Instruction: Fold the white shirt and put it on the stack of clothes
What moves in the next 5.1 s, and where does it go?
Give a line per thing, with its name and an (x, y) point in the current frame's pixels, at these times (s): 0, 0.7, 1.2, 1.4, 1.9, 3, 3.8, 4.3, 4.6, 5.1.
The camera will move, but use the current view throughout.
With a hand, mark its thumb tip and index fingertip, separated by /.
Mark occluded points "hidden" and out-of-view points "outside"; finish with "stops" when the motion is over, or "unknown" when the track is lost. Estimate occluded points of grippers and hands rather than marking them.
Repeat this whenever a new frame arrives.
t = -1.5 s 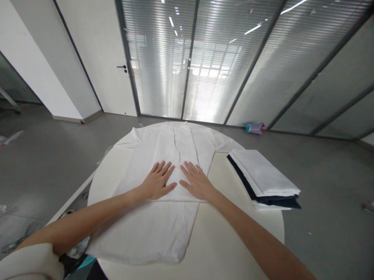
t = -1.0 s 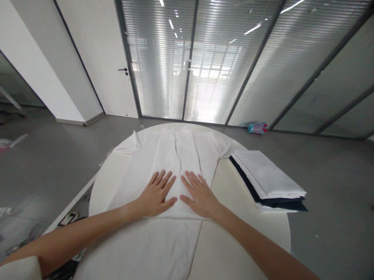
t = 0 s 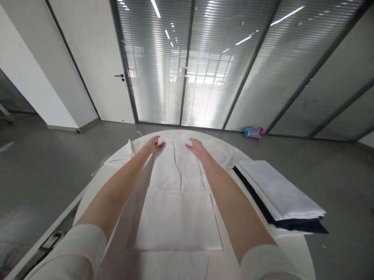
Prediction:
white shirt: (177, 191) (178, 207) (177, 201) (178, 198) (180, 200) (179, 200) (180, 199) (180, 197) (179, 196) (181, 200)
left hand: (160, 136)/(159, 137) (156, 175)/(160, 166) (163, 157)/(162, 150) (164, 163)/(164, 154) (164, 169)/(164, 153) (173, 172)/(174, 163) (133, 219)/(158, 220) (152, 199)/(151, 183) (149, 196)/(152, 188) (147, 247)/(163, 243)
right hand: (189, 138)/(190, 137) (198, 175)/(197, 167) (201, 143)/(192, 151) (201, 143)/(189, 155) (193, 160)/(197, 148) (173, 165)/(174, 157) (220, 222)/(208, 220) (210, 196)/(207, 186) (210, 198)/(205, 194) (222, 249)/(205, 234)

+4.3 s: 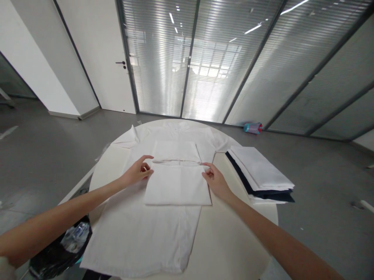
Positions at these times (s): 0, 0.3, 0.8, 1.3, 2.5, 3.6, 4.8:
white shirt: (178, 172) (177, 172) (178, 171) (179, 162) (176, 149) (181, 151) (180, 138)
left hand: (154, 172)/(153, 161) (152, 170)/(154, 165) (150, 204)/(163, 200) (154, 164)/(157, 161) (160, 145)/(156, 151) (173, 142)/(174, 140) (165, 146)/(166, 146)
right hand: (203, 173)/(201, 166) (203, 175)/(199, 172) (209, 208)/(196, 197) (202, 182)/(196, 167) (195, 149)/(195, 153) (196, 148)/(197, 147) (194, 149)/(194, 146)

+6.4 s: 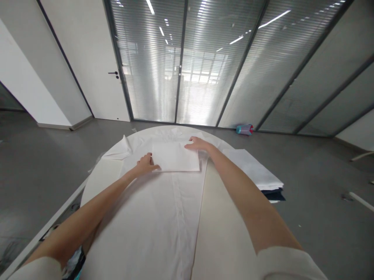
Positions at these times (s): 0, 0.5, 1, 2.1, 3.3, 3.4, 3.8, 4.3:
white shirt: (175, 157) (236, 146) (256, 166) stops
white shirt: (158, 200) (158, 200) (158, 200) (158, 200) (154, 176) (153, 175) (157, 161) (161, 157)
left hand: (159, 166)/(153, 159) (205, 127)/(200, 126) (235, 147)/(229, 145) (159, 157)/(156, 149) (174, 240)/(176, 241) (169, 225)/(176, 228) (139, 162)/(145, 158) (141, 155)/(144, 152)
right hand: (185, 147)/(188, 141) (256, 146)/(254, 149) (273, 171)/(275, 173) (200, 161)/(200, 153) (193, 188)/(198, 194) (189, 196)/(195, 203) (171, 168)/(163, 172) (179, 161)/(174, 163)

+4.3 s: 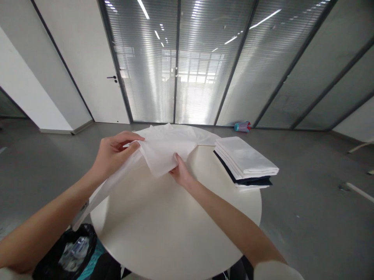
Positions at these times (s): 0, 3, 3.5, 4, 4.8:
white shirt: (159, 149) (160, 179) stops
left hand: (141, 144)/(144, 143) (100, 134)/(98, 130) (147, 152)/(153, 144) (127, 151)/(131, 150) (138, 164)/(140, 165)
right hand: (176, 154)/(171, 156) (188, 149)/(190, 146) (190, 147)/(191, 144) (192, 141)/(196, 138) (186, 153)/(188, 151)

